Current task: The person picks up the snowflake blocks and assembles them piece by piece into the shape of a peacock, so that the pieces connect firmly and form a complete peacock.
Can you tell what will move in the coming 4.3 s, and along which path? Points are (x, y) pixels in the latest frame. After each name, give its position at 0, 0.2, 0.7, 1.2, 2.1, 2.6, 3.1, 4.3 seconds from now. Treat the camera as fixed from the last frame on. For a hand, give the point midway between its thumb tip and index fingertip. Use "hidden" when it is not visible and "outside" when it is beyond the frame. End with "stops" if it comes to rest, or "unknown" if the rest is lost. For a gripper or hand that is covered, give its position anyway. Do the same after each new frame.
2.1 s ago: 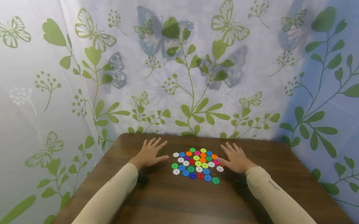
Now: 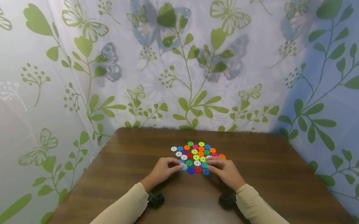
green snowflake block: (205, 165) (200, 165) (196, 167) (195, 167) (189, 162) (188, 161) (189, 163) (191, 166)
blue snowflake block: (206, 172) (206, 172) (206, 172) (206, 172) (206, 172) (206, 172) (210, 170) (195, 166)
right hand: (209, 166) (203, 167) (200, 169) (199, 169) (206, 165) (207, 174) (209, 172) (198, 169)

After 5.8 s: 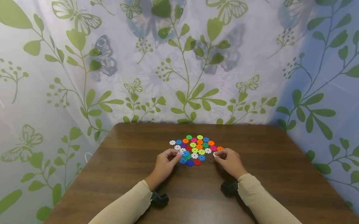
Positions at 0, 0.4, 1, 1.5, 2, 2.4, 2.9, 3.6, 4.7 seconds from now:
blue snowflake block: (186, 154) (186, 155) (188, 157) (189, 158) (189, 156) (190, 157) (189, 162) (191, 162) (189, 159)
white snowflake block: (216, 155) (213, 155) (208, 155) (203, 155) (196, 151) (195, 154) (191, 157) (186, 156) (183, 154)
left hand: (184, 155) (184, 156) (186, 157) (187, 158) (188, 156) (189, 155) (190, 159) (190, 158) (186, 156)
right hand: (217, 157) (213, 163) (212, 161) (206, 158) (199, 151) (198, 154) (194, 158) (198, 153) (217, 156)

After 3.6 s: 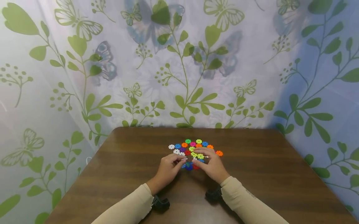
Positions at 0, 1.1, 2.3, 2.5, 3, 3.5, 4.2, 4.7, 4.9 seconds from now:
white snowflake block: hidden (219, 159) (204, 156) (197, 159) (192, 162) (191, 164) (187, 158) (182, 154) (182, 155)
left hand: (189, 161) (185, 159) (186, 161) (188, 160) (190, 165) (190, 167) (186, 160) (183, 157) (183, 158)
right hand: (196, 157) (215, 160) (204, 156) (199, 159) (194, 164) (193, 166) (203, 154) (220, 157) (220, 159)

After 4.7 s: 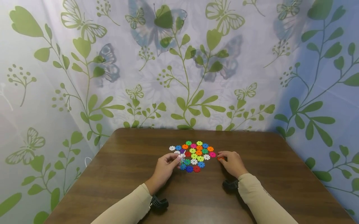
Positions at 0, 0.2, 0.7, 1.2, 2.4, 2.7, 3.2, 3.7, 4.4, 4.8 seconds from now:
white snowflake block: (183, 155) (183, 155) (185, 157) (189, 161) hidden hidden (182, 153) (177, 152) stops
orange snowflake block: (220, 157) (219, 158) (216, 158) (199, 161) (192, 167) (192, 166) (179, 155) (173, 154) (173, 154) (176, 156)
left hand: (183, 158) (184, 159) (185, 160) (187, 161) (191, 168) (190, 166) (183, 159) (180, 158) (181, 157) (184, 159)
right hand: (221, 159) (220, 160) (215, 160) (200, 162) (193, 167) (193, 165) (203, 161) (204, 165) (202, 169) (197, 164)

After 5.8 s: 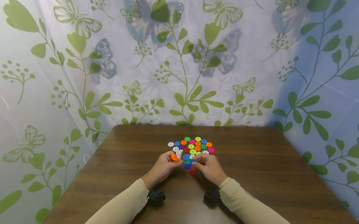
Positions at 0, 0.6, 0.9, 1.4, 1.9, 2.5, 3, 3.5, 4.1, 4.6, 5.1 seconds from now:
blue snowflake block: (192, 161) (192, 161) (188, 161) (185, 158) (185, 160) (186, 162) (187, 164) (188, 166) (189, 168) (187, 165) (186, 163)
red snowflake block: (192, 171) (192, 171) (192, 171) (192, 171) (196, 172) (198, 160) (193, 158) (192, 159) (192, 162) (187, 156) (187, 154)
right hand: (194, 163) (194, 162) (193, 162) (193, 173) (196, 173) (198, 161) (196, 158) (194, 160) (193, 162) (203, 151) (213, 153)

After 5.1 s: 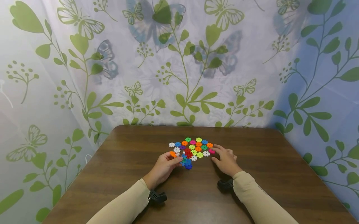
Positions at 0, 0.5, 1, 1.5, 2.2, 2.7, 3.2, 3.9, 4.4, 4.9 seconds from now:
white snowflake block: (177, 152) (177, 152) (178, 154) (183, 158) (184, 160) (184, 161) (184, 158) (178, 151) (179, 152) (181, 154)
orange snowflake block: (173, 154) (173, 156) (175, 155) (179, 159) (181, 161) (180, 162) (180, 159) (174, 154) (176, 155) (177, 155)
blue snowflake block: (187, 163) (187, 164) (187, 166) (188, 171) (188, 173) (187, 174) (190, 172) (187, 164) (185, 169) (183, 173)
red snowflake block: (188, 154) (188, 154) (189, 158) (193, 165) (194, 167) (193, 169) (195, 166) (189, 157) (190, 162) (189, 166)
pink snowflake block: (211, 151) (211, 159) (205, 157) (197, 156) (194, 158) (192, 161) (193, 158) (186, 150) (188, 152) (189, 158)
white snowflake block: (206, 154) (206, 154) (206, 154) (206, 154) (206, 154) (206, 154) (206, 154) (206, 154) (203, 168) (204, 164)
left hand: (183, 159) (185, 156) (185, 159) (189, 163) (190, 165) (190, 166) (190, 163) (184, 155) (185, 157) (186, 158)
right hand: (214, 154) (214, 162) (206, 158) (197, 156) (196, 158) (195, 161) (197, 155) (204, 165) (204, 167) (204, 161)

